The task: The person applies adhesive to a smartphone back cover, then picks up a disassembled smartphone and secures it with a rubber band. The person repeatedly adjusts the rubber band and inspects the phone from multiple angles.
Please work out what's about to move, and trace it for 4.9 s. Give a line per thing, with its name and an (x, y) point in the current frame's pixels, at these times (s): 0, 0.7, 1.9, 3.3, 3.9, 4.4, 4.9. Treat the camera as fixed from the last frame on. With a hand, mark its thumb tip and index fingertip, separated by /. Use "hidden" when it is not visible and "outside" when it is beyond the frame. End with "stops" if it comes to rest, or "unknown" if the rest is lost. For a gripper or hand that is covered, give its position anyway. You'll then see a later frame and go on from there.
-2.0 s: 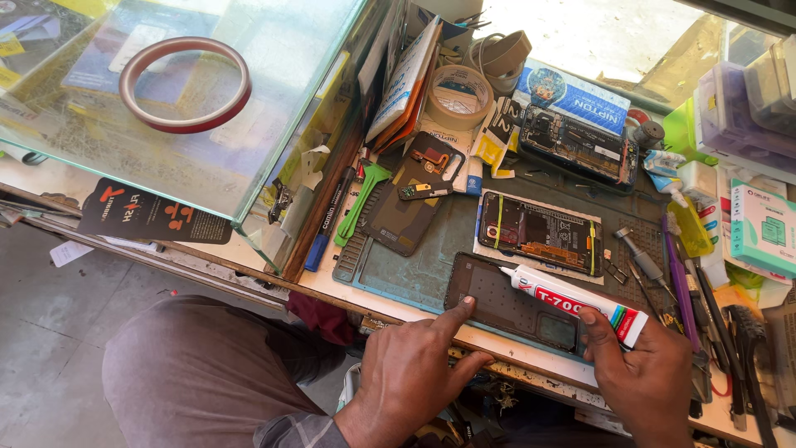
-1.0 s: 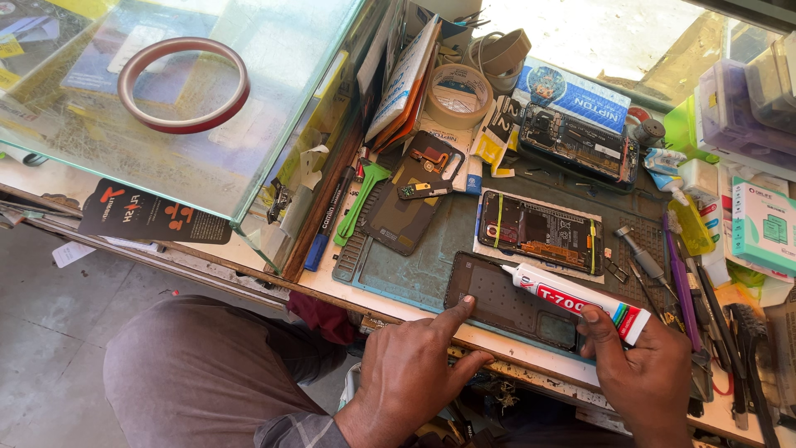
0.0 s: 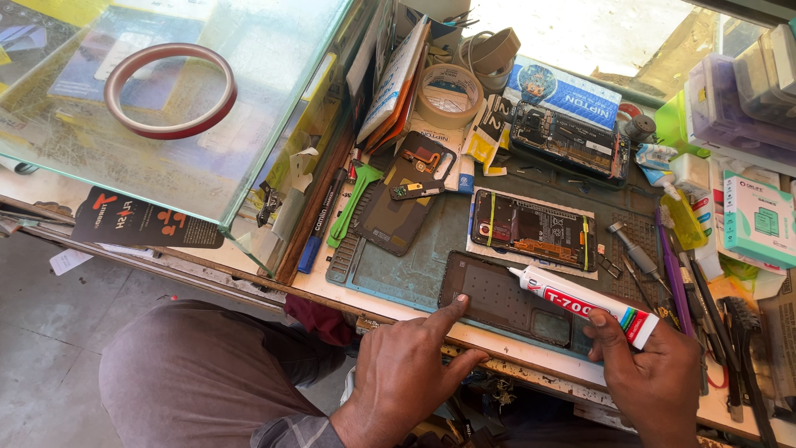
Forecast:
white and red T-7000 glue tube: (586, 305) (596, 312) (570, 326) (542, 333) (530, 326) (549, 328) (544, 326)
left hand: (484, 361)/(458, 297) (485, 360)/(459, 298) (475, 361)/(461, 297) (454, 374)/(458, 298) stops
right hand: (596, 316)/(596, 309) (605, 324)/(606, 319) (577, 341)/(582, 319) (545, 346)/(559, 323) (531, 341)/(547, 315) (550, 339)/(563, 318) (543, 337)/(559, 315)

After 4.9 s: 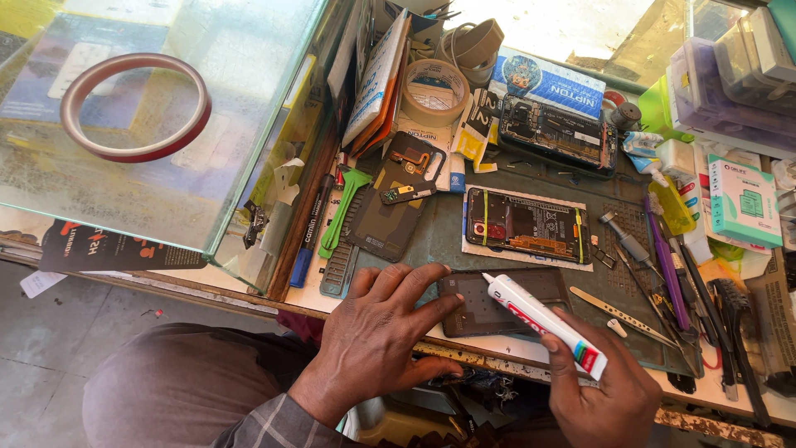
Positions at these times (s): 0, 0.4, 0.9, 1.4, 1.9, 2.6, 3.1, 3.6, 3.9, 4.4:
white and red T-7000 glue tube: (546, 325) (569, 324) (585, 324) (589, 322) (599, 323) (612, 325) (621, 325) (625, 326) stops
left hand: (461, 379)/(452, 301) (461, 378)/(454, 299) (460, 376)/(455, 299) (461, 376)/(456, 300) (462, 375)/(457, 301) (461, 370)/(456, 300) (459, 366)/(456, 303) (458, 366)/(456, 303) (457, 367)/(455, 304) (466, 363)/(449, 305)
right hand: (546, 336)/(561, 313) (573, 333)/(588, 309) (591, 330)/(599, 315) (596, 331)/(606, 317) (606, 331)/(613, 318) (619, 332)/(624, 323) (629, 332)/(634, 325) stops

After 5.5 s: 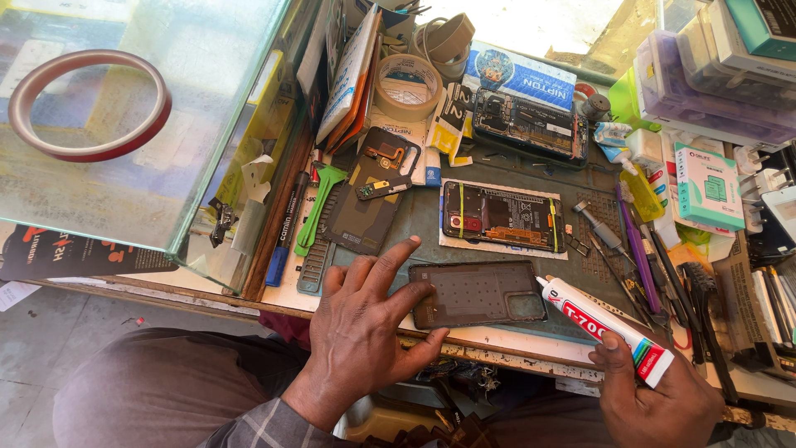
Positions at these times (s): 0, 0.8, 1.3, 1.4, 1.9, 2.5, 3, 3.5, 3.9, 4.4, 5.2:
white and red T-7000 glue tube: (606, 330) (609, 340) (614, 349) (615, 350) (618, 361) (619, 371) (624, 377) (624, 377) (624, 380) (612, 377) (507, 345)
left hand: (441, 334)/(422, 294) (441, 333)/(420, 294) (441, 332)/(420, 292) (441, 332)/(420, 291) (440, 331)/(420, 291) (440, 330)/(421, 290) (441, 329)/(424, 290) (444, 332)/(423, 236) (439, 328)/(418, 227) (438, 329)/(422, 243) (420, 338)/(411, 241)
right hand: (608, 333)/(616, 324) (614, 343)/(623, 330) (618, 353)/(631, 344) (619, 355)/(629, 348) (623, 366)/(631, 356) (629, 374)/(642, 361) (638, 379)/(646, 368) (638, 379)/(646, 369) (638, 378)/(645, 372) (624, 380)/(623, 370) (521, 350)/(515, 340)

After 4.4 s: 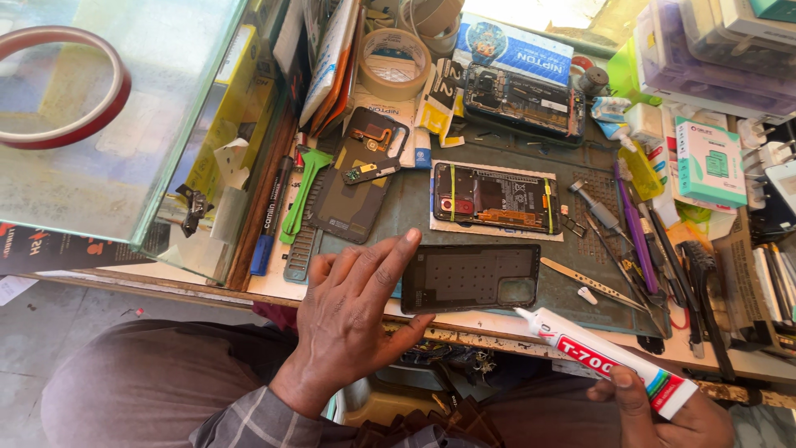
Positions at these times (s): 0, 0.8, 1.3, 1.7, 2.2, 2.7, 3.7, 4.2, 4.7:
white and red T-7000 glue tube: (609, 361) (502, 331) (506, 334) (514, 335) (523, 336) (535, 337) (552, 341) (557, 341) (568, 342)
left hand: (428, 317)/(407, 228) (410, 326)/(395, 227) (416, 324)/(393, 226) (420, 320)/(395, 226) (423, 322)/(395, 228) stops
right hand: (622, 364)/(622, 353) (515, 336)/(510, 325) (520, 336)/(518, 331) (528, 337)/(526, 334) (536, 340)/(535, 339) (547, 340)/(545, 337) (564, 344)/(561, 345) (572, 344)/(568, 346) (581, 346)/(579, 348)

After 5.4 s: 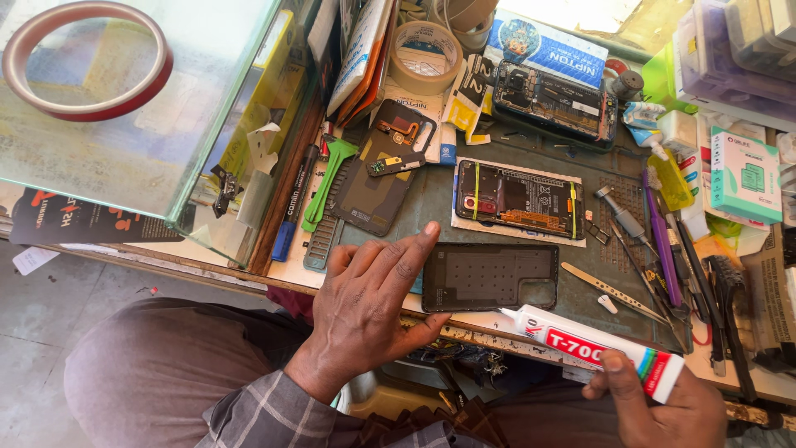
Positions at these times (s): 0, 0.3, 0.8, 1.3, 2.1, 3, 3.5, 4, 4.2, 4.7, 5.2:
white and red T-7000 glue tube: (597, 350) (595, 348) (603, 352) (605, 352) (615, 353) (626, 354) (636, 355) (646, 356) (648, 357) (673, 339) (663, 329)
right hand: (615, 354)/(606, 354) (611, 355)/(606, 353) (619, 355)/(614, 355) (623, 357)/(617, 357) (631, 360)/(626, 360) (643, 360)/(638, 356) (652, 360)/(647, 360) (661, 359)/(657, 359) (665, 360)/(662, 363) (714, 355)/(690, 336) (654, 367)/(656, 316)

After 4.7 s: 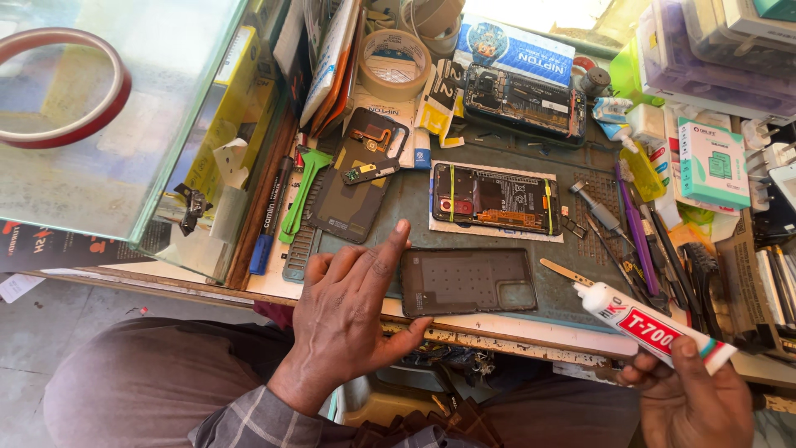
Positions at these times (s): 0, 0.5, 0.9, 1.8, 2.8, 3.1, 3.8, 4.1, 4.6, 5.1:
white and red T-7000 glue tube: (653, 330) (642, 320) (639, 327) (508, 268) (470, 259) (506, 243) (630, 259) (616, 264) (460, 259) (442, 246)
left hand: (427, 321)/(395, 221) (427, 319)/(394, 221) (426, 325)/(394, 223) (417, 320)/(386, 210) (407, 323)/(375, 205) (408, 322)/(371, 204) (411, 320)/(369, 206) (417, 322)/(372, 210) (410, 323)/(351, 202) (413, 321)/(344, 202)
right hand: (692, 343)/(669, 326) (635, 358)/(636, 308) (594, 354)/(609, 307) (483, 290)/(485, 284) (448, 285)/(439, 257) (482, 273)/(469, 256) (655, 267)/(611, 289) (618, 281)/(579, 295) (443, 293)/(438, 270) (425, 279)/(415, 254)

